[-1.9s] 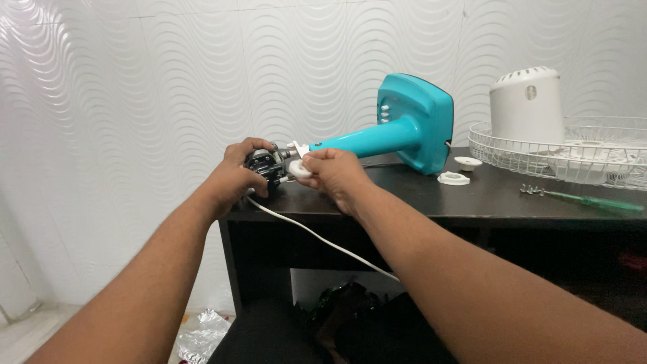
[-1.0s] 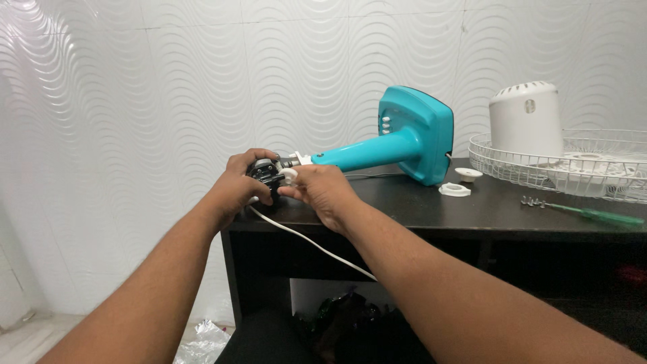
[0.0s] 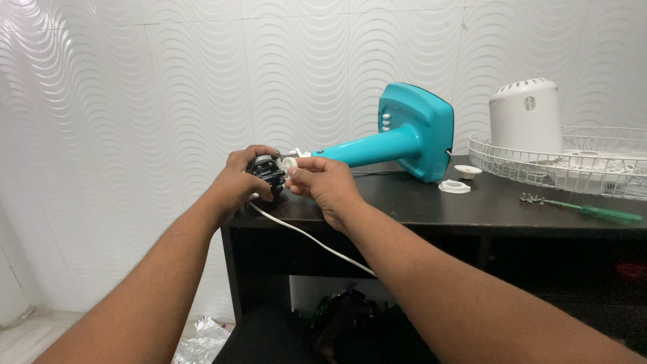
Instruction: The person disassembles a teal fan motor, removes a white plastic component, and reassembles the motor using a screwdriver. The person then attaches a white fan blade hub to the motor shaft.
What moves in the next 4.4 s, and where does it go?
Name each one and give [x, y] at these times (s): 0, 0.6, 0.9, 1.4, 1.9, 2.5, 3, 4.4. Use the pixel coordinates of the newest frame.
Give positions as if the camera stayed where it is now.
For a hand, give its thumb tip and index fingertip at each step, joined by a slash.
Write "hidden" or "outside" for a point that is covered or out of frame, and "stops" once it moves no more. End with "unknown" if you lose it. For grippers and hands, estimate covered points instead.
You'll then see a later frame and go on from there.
teal fan body with exposed motor: [364, 151] [365, 152] [366, 151] [365, 151] [365, 153] [378, 116] [375, 124] [344, 160]
white plastic disc: [289, 166] [283, 170] [286, 173] [284, 172] [283, 174] [253, 138] [260, 143] [255, 180]
left hand: [271, 200]/[277, 158] [272, 200]/[278, 157] [271, 196]/[279, 151] [292, 186]/[285, 161] [284, 185]/[281, 167] [237, 129]/[249, 116] [259, 137]/[253, 129] [254, 172]/[246, 157]
right hand: [291, 170]/[292, 166] [285, 177]/[284, 171] [291, 180]/[286, 170] [288, 181]/[286, 169] [288, 183]/[284, 172] [255, 150]/[263, 144] [256, 158]/[273, 170] [543, 204]/[545, 209]

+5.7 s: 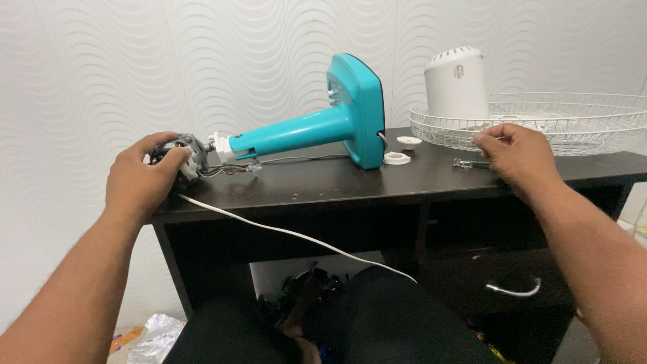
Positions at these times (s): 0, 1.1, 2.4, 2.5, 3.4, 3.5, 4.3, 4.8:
teal fan body with exposed motor: [283, 133] [285, 133] [296, 127] stops
small metal screw: [475, 139] [400, 140] hidden hidden hidden hidden [197, 154] hidden
left hand: [185, 155]/[176, 139] [183, 147]/[183, 137] [181, 149]/[185, 133] [182, 149]/[186, 132] [183, 149]/[187, 133] [182, 148]/[185, 134] [178, 147]/[184, 133] [155, 154]/[178, 131]
right hand: [476, 140]/[477, 145] [407, 143]/[405, 142] [199, 149]/[197, 153] [197, 148]/[199, 155] [205, 153]/[201, 156] [205, 155]/[201, 156] [201, 154]/[200, 155] [197, 153]/[203, 163]

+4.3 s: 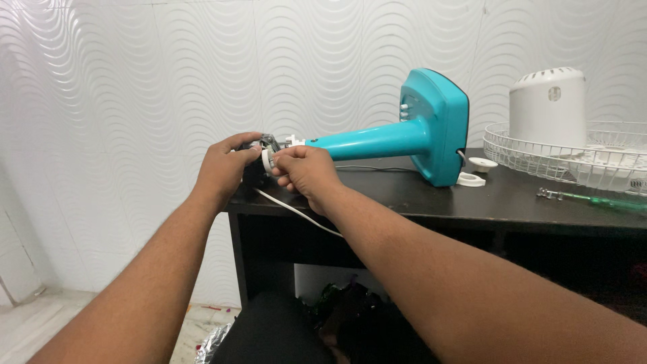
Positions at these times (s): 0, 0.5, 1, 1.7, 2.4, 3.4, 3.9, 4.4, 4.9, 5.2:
left hand: [257, 150]/[263, 138] [237, 155]/[259, 136] [241, 152]/[258, 134] [237, 149]/[258, 135] [238, 149]/[258, 134] [240, 152]/[259, 134] [240, 151]/[258, 134] [239, 152]/[258, 135] [235, 155]/[248, 136] [239, 173]/[247, 139]

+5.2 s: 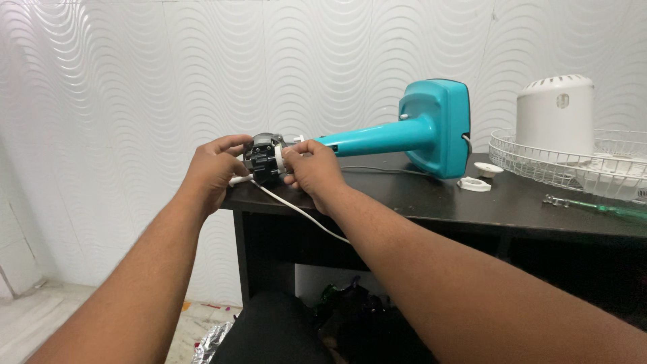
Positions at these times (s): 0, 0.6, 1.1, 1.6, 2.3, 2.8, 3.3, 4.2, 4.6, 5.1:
white plastic disc: [280, 159] [280, 157] [282, 142] [288, 123] [303, 115] [304, 128] [299, 143] [303, 155] stops
left hand: [243, 173]/[251, 140] [262, 182]/[251, 157] [264, 159]/[258, 148] [266, 136]/[260, 136] [284, 116]/[272, 127] [286, 133]/[275, 142] [283, 153]/[272, 150] [297, 160]/[267, 139] [305, 157]/[281, 141] [314, 169]/[277, 136]
right hand: [285, 151]/[287, 155] [285, 153]/[284, 156] [293, 146]/[287, 142] [295, 145]/[294, 124] [303, 140]/[311, 116] [310, 137]/[304, 127] [309, 145]/[301, 143] [307, 151]/[307, 154] [307, 150]/[306, 157] [309, 151]/[307, 160]

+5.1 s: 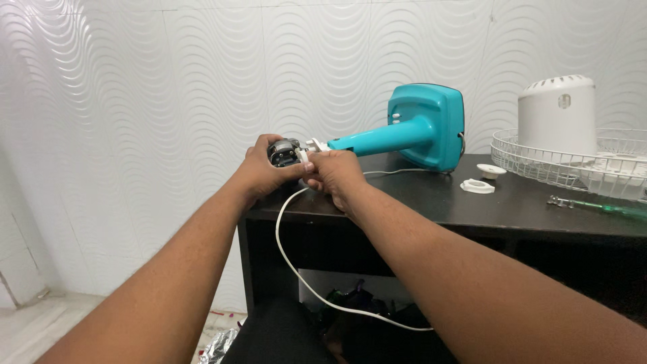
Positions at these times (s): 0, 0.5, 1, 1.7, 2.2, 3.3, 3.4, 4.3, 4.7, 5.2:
white plastic disc: [302, 157] [292, 162] [278, 164] stops
green-handled screwdriver: [612, 208] [612, 208] [605, 212] outside [404, 142] [324, 156] stops
left hand: [314, 170]/[278, 138] [297, 176]/[272, 144] [279, 175]/[266, 145] [283, 175]/[264, 144] stops
right hand: [309, 152]/[307, 162] [454, 161]/[439, 166] [641, 218]/outside outside [406, 146]/[401, 144] [327, 156]/[324, 155] [327, 157]/[323, 155] [326, 152]/[326, 156] [321, 144]/[326, 161] [327, 138]/[332, 158]

